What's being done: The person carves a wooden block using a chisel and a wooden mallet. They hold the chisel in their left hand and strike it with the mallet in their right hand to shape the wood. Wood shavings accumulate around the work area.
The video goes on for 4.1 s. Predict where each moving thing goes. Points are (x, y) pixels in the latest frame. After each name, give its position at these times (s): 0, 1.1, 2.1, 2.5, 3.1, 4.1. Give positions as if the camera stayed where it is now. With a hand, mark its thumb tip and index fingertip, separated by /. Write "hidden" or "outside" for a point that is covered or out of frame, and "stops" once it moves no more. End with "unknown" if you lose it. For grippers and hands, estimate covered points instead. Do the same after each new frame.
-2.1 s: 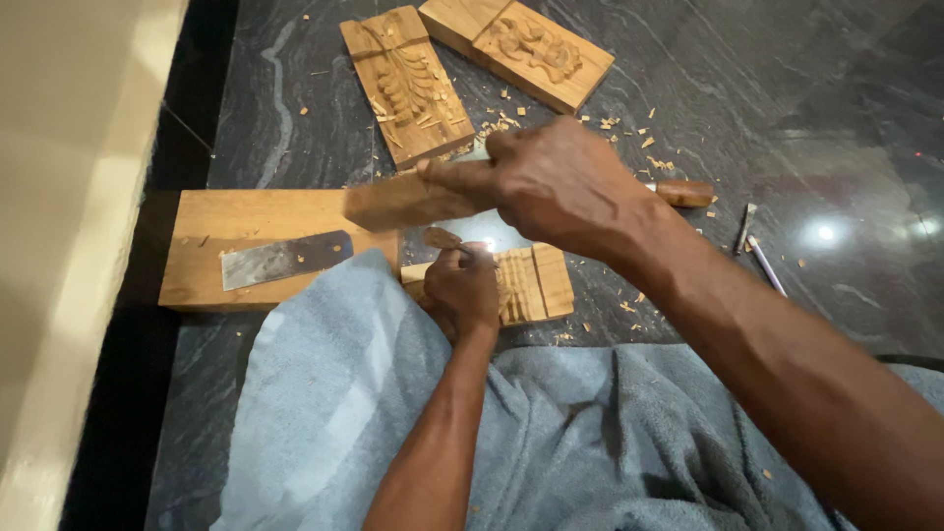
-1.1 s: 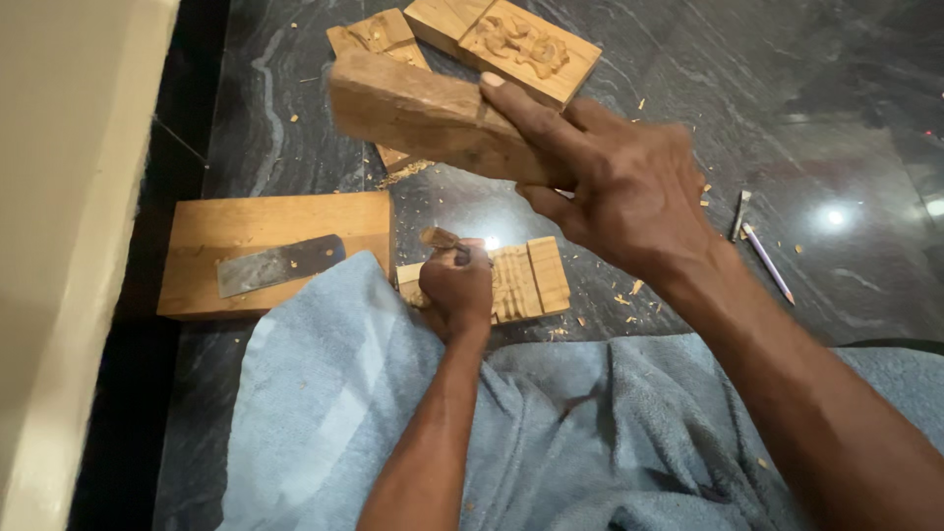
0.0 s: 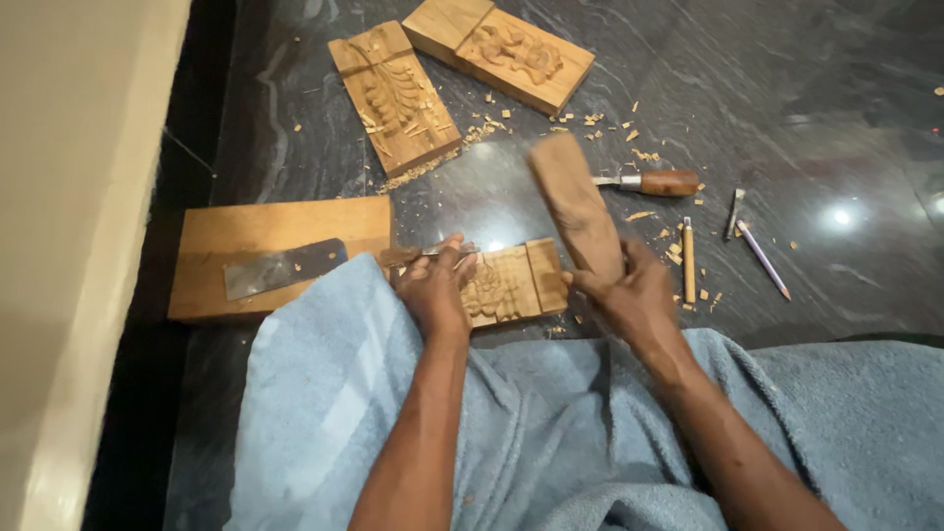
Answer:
wooden block mallet: (578, 214) (603, 227) (572, 161) (521, 235) (611, 198) (521, 238)
small dark carving chisel: (425, 254) (450, 274) (481, 268) (490, 272) (457, 269) (491, 276)
left hand: (451, 247)/(429, 244) (475, 270)/(482, 271) (491, 266)/(492, 262) (500, 271)/(500, 272) (480, 269)/(484, 275) (505, 269)/(504, 268)
right hand: (562, 271)/(591, 229) (580, 281)/(595, 281) (575, 259)/(651, 155) (576, 277)/(561, 222) (616, 277)/(662, 185) (581, 276)/(557, 226)

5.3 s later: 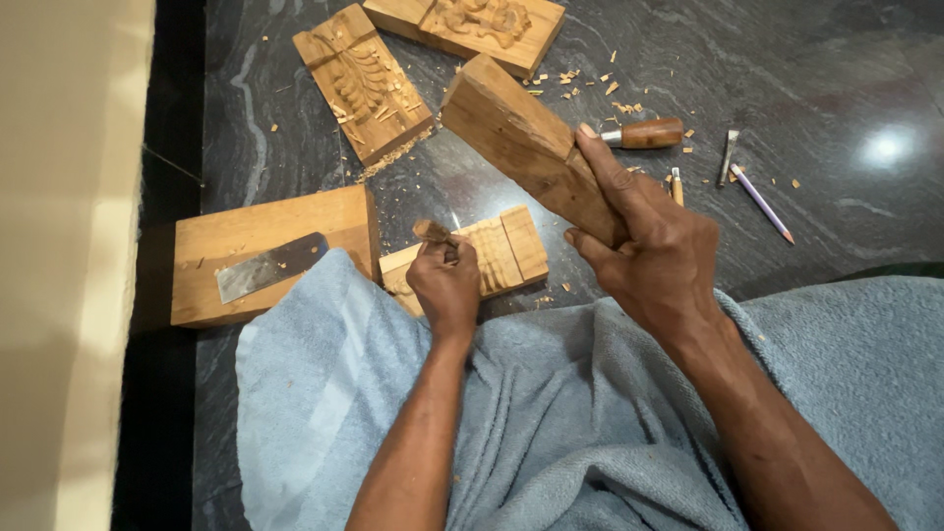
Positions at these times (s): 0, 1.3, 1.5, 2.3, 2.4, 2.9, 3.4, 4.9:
wooden block mallet: (531, 152) (617, 198) (611, 206) (600, 197) (603, 197) (602, 195) (646, 141) (636, 129)
small dark carving chisel: (441, 240) (517, 174) (552, 197) (526, 210) (526, 210) (527, 211) (523, 208) (535, 205)
left hand: (462, 242)/(464, 244) (543, 164)/(536, 140) (577, 200)/(572, 157) (569, 200)/(550, 170) (568, 199)/(550, 168) (566, 198)/(552, 179) (556, 181)/(547, 187) (567, 181)/(562, 179)
right hand: (567, 233)/(586, 133) (601, 259)/(627, 210) (608, 254)/(607, 220) (601, 244)/(599, 211) (601, 243)/(602, 212) (600, 240)/(599, 218) (622, 214)/(645, 199) (611, 211)/(653, 138)

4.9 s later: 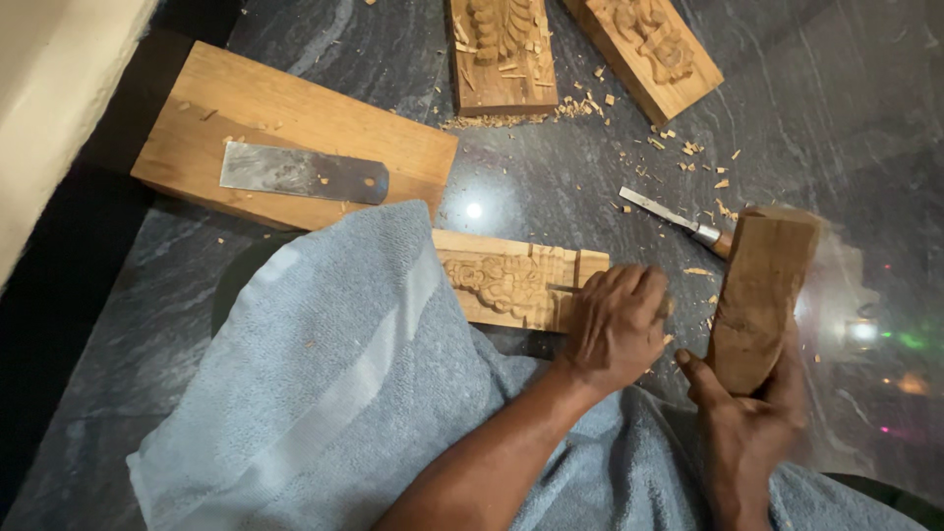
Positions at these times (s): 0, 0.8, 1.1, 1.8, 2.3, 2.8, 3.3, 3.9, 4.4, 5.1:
wooden block mallet: (761, 299) (791, 298) (755, 302) (716, 305) (711, 308) (777, 301) (761, 301) (759, 298) (772, 304) (750, 306)
right hand: (688, 355)/(766, 315) (700, 358)/(812, 311) (691, 369)/(790, 309) (685, 373)/(755, 326) (669, 367)/(752, 308) (697, 360)/(743, 339) (690, 361)/(770, 320) (687, 361)/(775, 316) (690, 364)/(777, 318) (676, 364)/(772, 311)

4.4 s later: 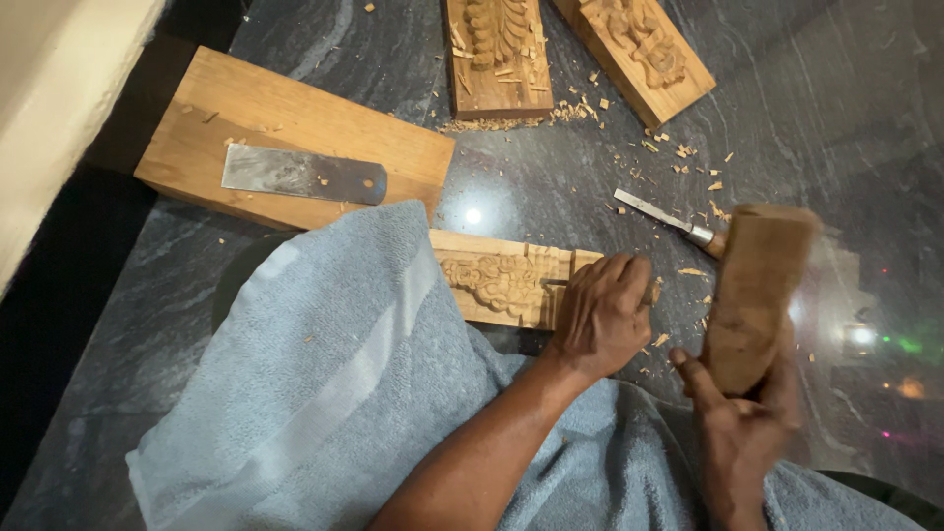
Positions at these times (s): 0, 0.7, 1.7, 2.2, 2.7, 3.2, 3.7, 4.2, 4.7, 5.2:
wooden block mallet: (757, 298) (736, 299) (760, 297) (748, 296) (746, 295) (747, 294) (752, 295) (733, 292) (703, 290) (689, 288)
left hand: (637, 291)/(637, 286) (633, 293)/(633, 284) (652, 285)/(649, 286) (641, 290)/(642, 272) (641, 284)/(641, 277) (634, 266)/(633, 263) (633, 294)/(633, 289) (631, 286)/(634, 279) (637, 274)/(638, 264) (629, 283)/(634, 267)
right hand: (679, 357)/(762, 311) (665, 357)/(757, 304) (687, 351)/(739, 325) (679, 355)/(740, 318) (680, 353)/(746, 314) (679, 355)/(758, 313) (685, 350)/(743, 320) (663, 350)/(750, 297) (665, 347)/(751, 293) (657, 346)/(738, 289)

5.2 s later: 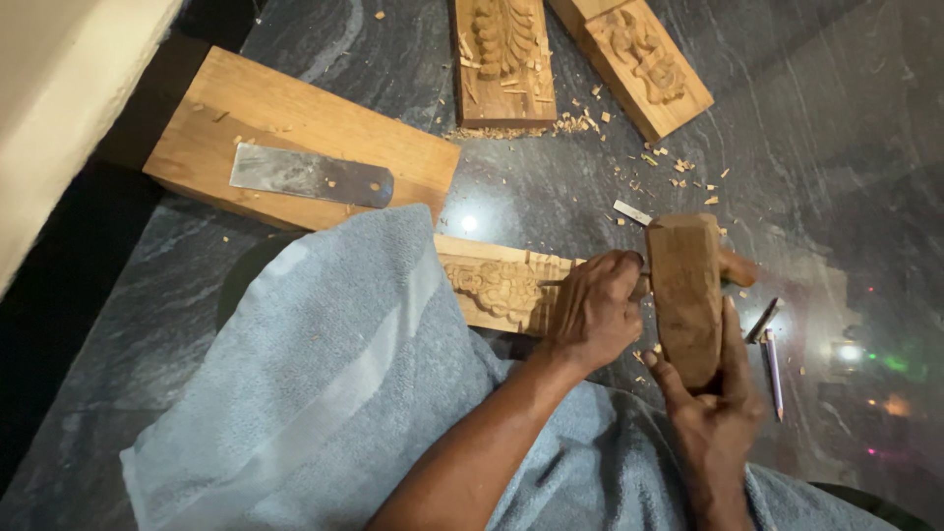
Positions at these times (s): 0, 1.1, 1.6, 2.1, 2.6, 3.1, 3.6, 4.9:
wooden block mallet: (686, 299) (725, 301) (731, 294) (730, 296) (708, 297) (718, 295) (719, 291) (742, 291)
left hand: (628, 292)/(633, 277) (631, 289)/(635, 289) (648, 292)/(644, 289) (640, 285)/(638, 287) (642, 286)/(642, 284) (635, 287)/(636, 282) (634, 290)/(633, 283) (641, 290)/(648, 290)
right hand: (653, 355)/(734, 301) (668, 353)/(737, 308) (670, 351)/(734, 314) (672, 352)/(748, 305) (661, 351)/(747, 299) (666, 351)/(757, 300) (662, 346)/(746, 297) (682, 342)/(757, 302)

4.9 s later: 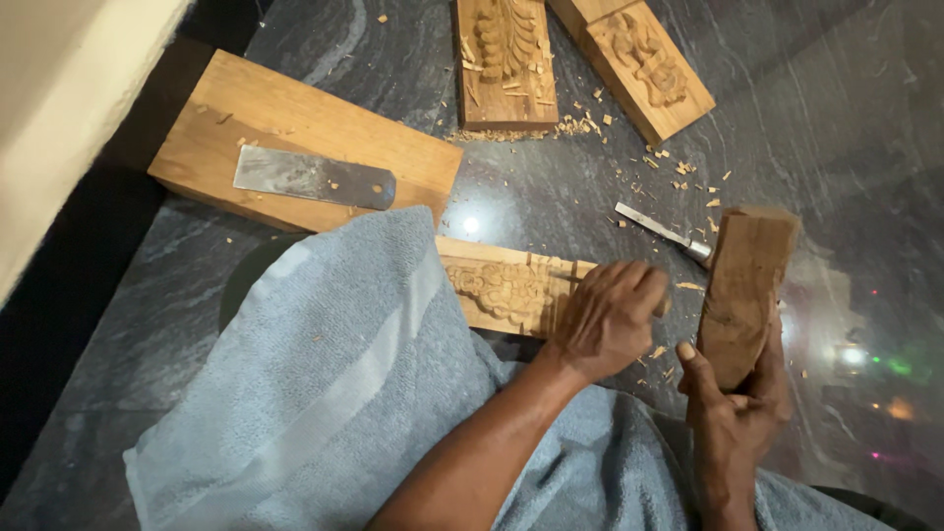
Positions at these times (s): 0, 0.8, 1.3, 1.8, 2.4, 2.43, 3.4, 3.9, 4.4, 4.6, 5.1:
wooden block mallet: (745, 296) (727, 294) (732, 295) (697, 296) (719, 295) (692, 296) (732, 293) (734, 296) (726, 293) (725, 293) (739, 293)
small dark carving chisel: (611, 292) (602, 285) (603, 283) (604, 283) (599, 282) (599, 282) (606, 282) (604, 280) (603, 281) (603, 281) (638, 294)
left hand: (643, 294)/(650, 294) (632, 287)/(635, 285) (627, 287)/(637, 285) (632, 292)/(641, 282) (632, 287)/(638, 282) (631, 286)/(637, 281) (635, 289)/(643, 291) (632, 289)/(640, 280) (631, 290)/(641, 281) (632, 287)/(640, 281) (689, 312)/(685, 310)
right hand: (684, 347)/(759, 307) (672, 351)/(753, 304) (677, 351)/(760, 305) (663, 353)/(738, 302) (664, 351)/(743, 305) (663, 352)/(742, 304) (677, 349)/(762, 305) (677, 350)/(758, 306) (666, 347)/(725, 303) (666, 352)/(735, 308) (683, 345)/(748, 306)

